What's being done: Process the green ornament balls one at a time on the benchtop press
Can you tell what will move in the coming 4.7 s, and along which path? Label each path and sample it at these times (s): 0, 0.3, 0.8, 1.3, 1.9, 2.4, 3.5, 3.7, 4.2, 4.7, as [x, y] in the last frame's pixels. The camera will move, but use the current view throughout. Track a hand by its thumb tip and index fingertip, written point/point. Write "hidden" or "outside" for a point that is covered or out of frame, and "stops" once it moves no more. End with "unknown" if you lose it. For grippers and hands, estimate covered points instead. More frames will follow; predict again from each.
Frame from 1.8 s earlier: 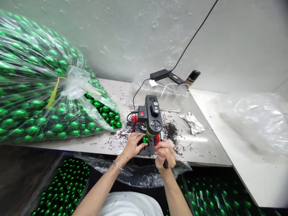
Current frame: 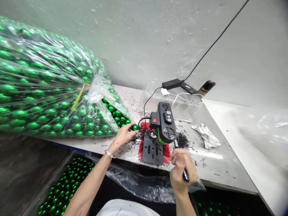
black press lever handle: [183, 170] [190, 165] [190, 168] [185, 170] [167, 167] [187, 170] [182, 171] [182, 171] [182, 172] [172, 171]
green ornament ball: [135, 127] [146, 140] [152, 145] [154, 147] [154, 146] [151, 162] hidden hidden hidden hidden
green ornament ball: hidden hidden hidden hidden hidden hidden [146, 142] [152, 143] [157, 147] [157, 146]
left hand: [137, 131]/[137, 126] [146, 140]/[146, 135] [153, 147]/[151, 142] [155, 150]/[154, 144] [155, 150]/[155, 144] [152, 166]/[150, 152] [144, 140]/[143, 136] [151, 145]/[149, 139] [156, 149]/[155, 143] [156, 151]/[155, 144]
right hand: [179, 155]/[173, 166] [183, 148]/[177, 160] [183, 150]/[177, 161] [179, 156]/[173, 165] [168, 164]/[163, 166] [182, 153]/[176, 165] [177, 156]/[171, 166] [177, 156]/[171, 166] [176, 158]/[171, 167] [171, 165]/[164, 166]

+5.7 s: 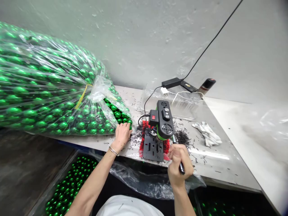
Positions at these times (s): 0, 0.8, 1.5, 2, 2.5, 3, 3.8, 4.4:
black press lever handle: [180, 164] [180, 165] [177, 167] [168, 164] [182, 165] [179, 164] [180, 166] [172, 167]
green ornament ball: hidden [145, 140] [155, 145] [155, 145] [151, 163] hidden hidden hidden
green ornament ball: hidden [131, 127] [131, 127] [131, 127] [131, 127] [135, 126] [153, 144] [155, 144]
left hand: [133, 128]/[133, 126] [146, 139]/[146, 134] [156, 147]/[154, 142] [156, 147]/[155, 141] [151, 167]/[148, 148] [137, 127]/[136, 124] [154, 146]/[152, 140] [156, 148]/[155, 141]
right hand: [175, 150]/[170, 160] [174, 151]/[169, 161] [172, 155]/[167, 162] [167, 159]/[161, 161] [177, 150]/[172, 160] [175, 152]/[170, 162] [174, 152]/[169, 161] [170, 160]/[163, 162]

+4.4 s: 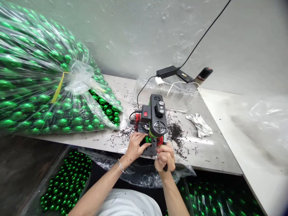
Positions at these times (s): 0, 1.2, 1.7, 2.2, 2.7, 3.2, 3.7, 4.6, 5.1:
black press lever handle: [165, 163] [174, 163] [173, 163] [173, 164] [172, 164] [171, 164] [164, 162] [174, 161] [173, 163]
green ornament ball: hidden hidden [130, 131] [145, 140] [146, 139] [149, 138] [148, 139] [126, 185] hidden
green ornament ball: hidden hidden [119, 123] [119, 123] [119, 123] [119, 123] [119, 123] [124, 124] [127, 125]
left hand: [149, 142]/[148, 135] [121, 120]/[119, 118] [131, 130]/[132, 125] [146, 142]/[146, 135] [147, 142]/[147, 136] [150, 143]/[149, 137] [150, 143]/[149, 136] [122, 124]/[123, 119] [127, 124]/[129, 118]
right hand: [163, 157]/[156, 158] [169, 148]/[164, 160] [168, 149]/[163, 159] [167, 149]/[163, 159] [167, 150]/[162, 159] [166, 153]/[161, 159] [163, 156]/[157, 158] [169, 147]/[164, 159] [168, 149]/[163, 159]

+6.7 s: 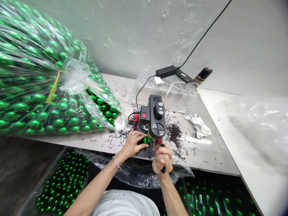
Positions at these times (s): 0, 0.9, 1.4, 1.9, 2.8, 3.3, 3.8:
black press lever handle: [163, 164] [172, 162] [170, 162] [170, 164] [164, 165] [170, 166] [174, 162]
green ornament ball: [147, 140] [137, 183] hidden hidden hidden hidden hidden
green ornament ball: hidden hidden [114, 108] [142, 136] [147, 140] [140, 140] [115, 145]
left hand: [149, 145]/[148, 138] [116, 119]/[120, 114] [118, 111]/[117, 105] [143, 139]/[143, 132] [149, 143]/[147, 136] [141, 143]/[140, 135] [118, 149]/[111, 139]
right hand: [160, 158]/[154, 160] [167, 152]/[161, 162] [165, 152]/[160, 162] [165, 153]/[160, 162] [162, 157]/[155, 161] [165, 154]/[160, 163] [164, 153]/[163, 153]

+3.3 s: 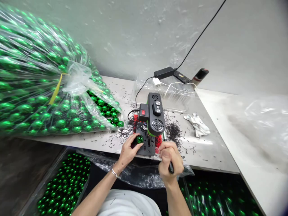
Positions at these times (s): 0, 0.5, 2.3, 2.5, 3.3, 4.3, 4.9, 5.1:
black press lever handle: [169, 163] [172, 159] [175, 150] [175, 150] [175, 150] [174, 153] [174, 156] [175, 158]
green ornament ball: [140, 139] [115, 144] hidden hidden hidden hidden hidden hidden
green ornament ball: [121, 124] [121, 124] [121, 130] [122, 131] [130, 139] [144, 139] [144, 140] [144, 141]
left hand: [141, 142]/[140, 135] [118, 148]/[111, 138] [117, 128]/[124, 124] [119, 129]/[125, 126] [128, 138]/[130, 132] [147, 143]/[146, 136] [148, 145]/[147, 137] [147, 146]/[147, 139]
right hand: [163, 151]/[159, 159] [163, 149]/[162, 150] unknown

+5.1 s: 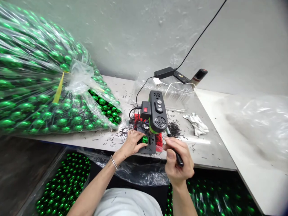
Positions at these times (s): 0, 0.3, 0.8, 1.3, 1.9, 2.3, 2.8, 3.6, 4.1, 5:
black press lever handle: [176, 155] [177, 156] [176, 158] [164, 160] [161, 158] [179, 153] [175, 155] [174, 151] [177, 150] [177, 150]
green ornament ball: [145, 140] [145, 138] [147, 138] [147, 138] [147, 137] [146, 139] [140, 164] hidden hidden hidden
green ornament ball: hidden hidden hidden hidden hidden hidden hidden [122, 119] [125, 136] [122, 140]
left hand: [148, 144]/[148, 138] [151, 142]/[148, 138] [151, 142]/[149, 136] [150, 142]/[149, 136] [150, 143]/[148, 135] [149, 145]/[147, 136] [142, 176]/[142, 160] [123, 123]/[122, 116] [124, 138]/[125, 133] [117, 146]/[116, 128]
right hand: [167, 150]/[168, 142] [167, 151]/[167, 142] [169, 151]/[163, 151] [162, 155]/[156, 157] [159, 155]/[155, 156] [172, 140]/[166, 145] [171, 141]/[164, 149] [162, 143]/[169, 139] [128, 144]/[131, 136] [122, 145]/[124, 137]

